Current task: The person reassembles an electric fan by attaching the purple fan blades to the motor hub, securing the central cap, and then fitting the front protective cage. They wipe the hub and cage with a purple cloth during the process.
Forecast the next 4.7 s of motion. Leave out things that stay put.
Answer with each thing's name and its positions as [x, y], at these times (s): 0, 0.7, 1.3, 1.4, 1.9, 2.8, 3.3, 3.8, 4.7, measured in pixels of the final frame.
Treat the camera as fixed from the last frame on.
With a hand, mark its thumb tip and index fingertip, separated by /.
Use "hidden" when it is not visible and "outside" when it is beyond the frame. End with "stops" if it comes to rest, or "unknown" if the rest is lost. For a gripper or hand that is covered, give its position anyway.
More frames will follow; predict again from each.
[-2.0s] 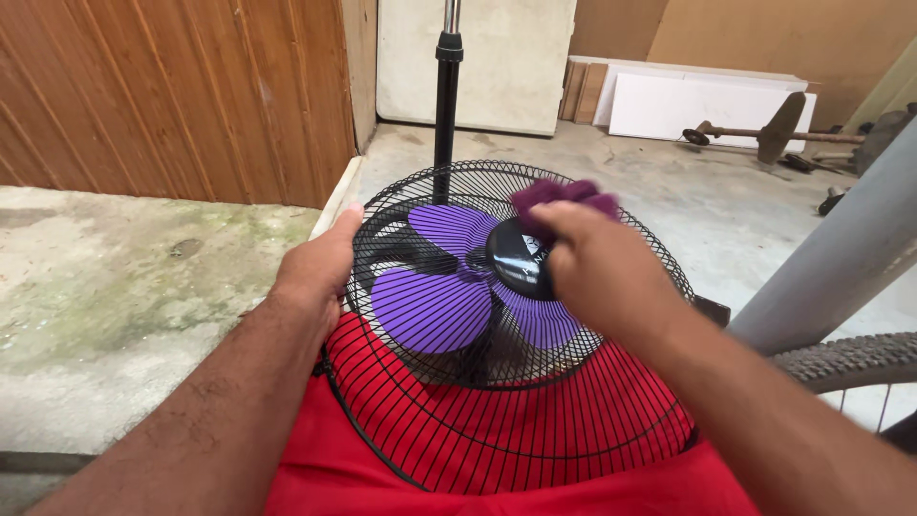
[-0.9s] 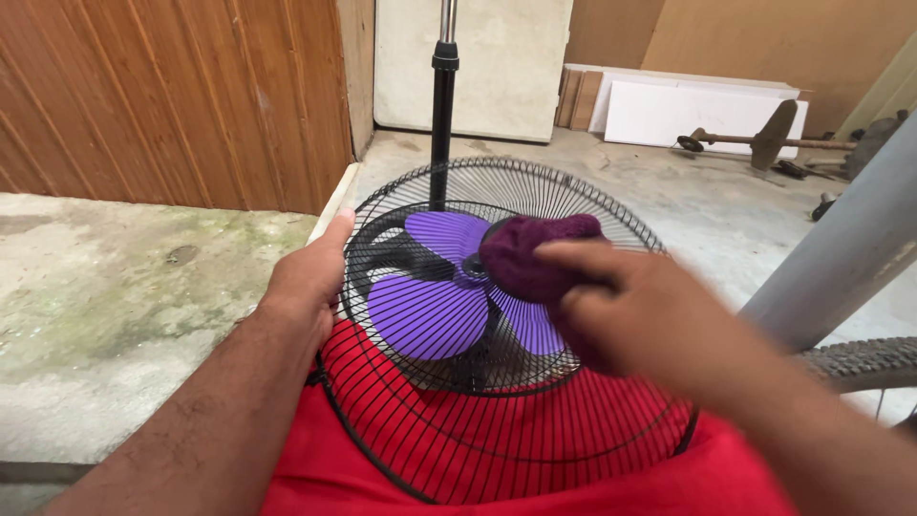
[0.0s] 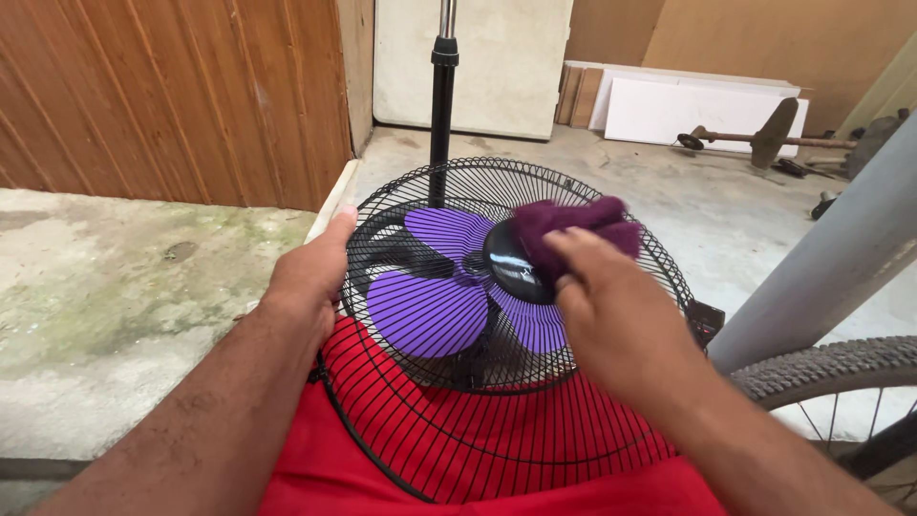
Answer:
black wire front fan cage: [513, 318] [523, 309] [528, 307] [527, 308] [525, 312] [526, 310] [529, 285] [581, 213] [528, 291]
purple cloth: [573, 232] [627, 193] [648, 166] [663, 177] [564, 216] [544, 226] [708, 245] [732, 63] [565, 144]
left hand: [348, 209]/[365, 233] [346, 214]/[357, 243] [349, 216]/[359, 253] [348, 218]/[359, 255] [349, 219]/[361, 252] [346, 223]/[365, 251] [342, 219]/[368, 247] [283, 194]/[354, 243] [325, 203]/[342, 234]
right hand: [572, 264]/[558, 221] [639, 210]/[630, 199] [688, 159]/[663, 141] [672, 172]/[657, 158] [605, 264]/[577, 230] [606, 265]/[577, 232] [701, 224]/[686, 246] [720, 45]/[711, 82] [591, 176]/[565, 139]

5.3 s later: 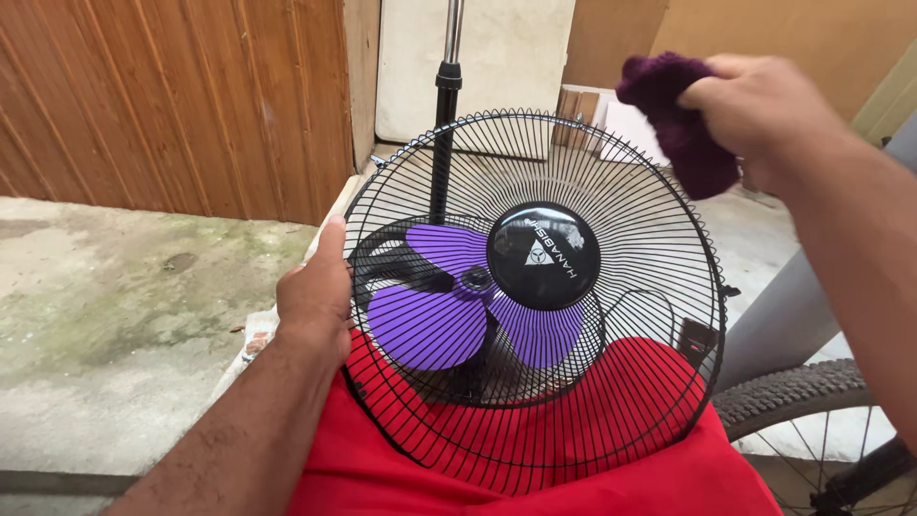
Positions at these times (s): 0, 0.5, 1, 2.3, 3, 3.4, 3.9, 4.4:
black wire front fan cage: [533, 297] [532, 306] [527, 309] [523, 312] [457, 230] [458, 223] [477, 249] [482, 277]
purple cloth: [676, 118] [614, 137] [540, 274] [540, 205] [729, 134] [648, 302] [614, 354] [614, 354]
left hand: [335, 220]/[354, 249] [337, 223]/[353, 250] [337, 226]/[348, 255] [341, 230]/[343, 260] [252, 243]/[271, 272] [279, 218]/[307, 241] [332, 249]/[347, 263] [345, 295]/[359, 297]
right hand: [673, 101]/[658, 96] [614, 165]/[613, 158] [580, 258]/[569, 236] [558, 221]/[549, 204] [707, 117]/[690, 128] [656, 276]/[653, 288] [632, 244]/[619, 259] [608, 260]/[602, 271]

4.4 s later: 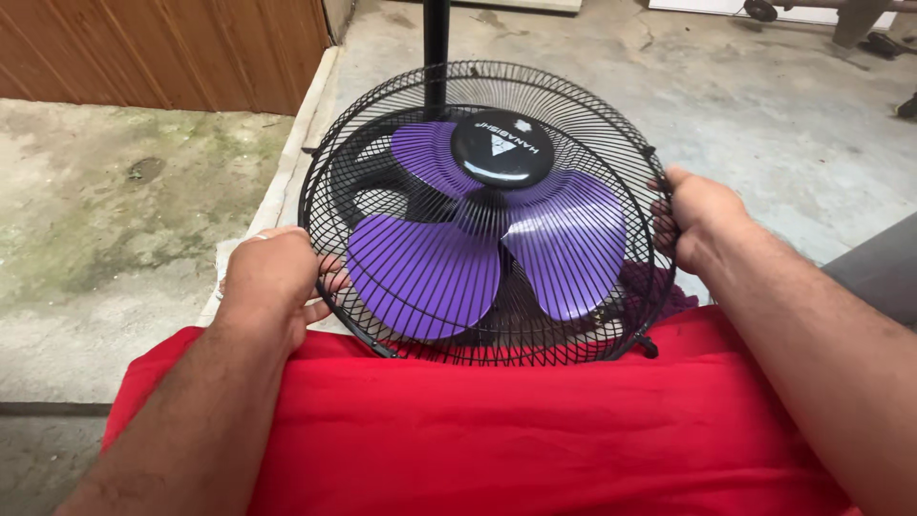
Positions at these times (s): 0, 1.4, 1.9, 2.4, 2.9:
black wire front fan cage: [490, 205] [567, 80] [627, 61] [600, 63] [536, 103]
electric fan with purple blades: [483, 215] [483, 215] [461, 201] [455, 200] [482, 208]
left hand: [305, 241]/[324, 243] [329, 216]/[339, 232] [306, 254]/[335, 266] [305, 269]/[333, 277] [320, 255]/[352, 272]
right hand: [663, 171]/[654, 186] [761, 150]/[763, 145] [798, 137]/[803, 123] [779, 141]/[782, 125] [742, 171]/[745, 167]

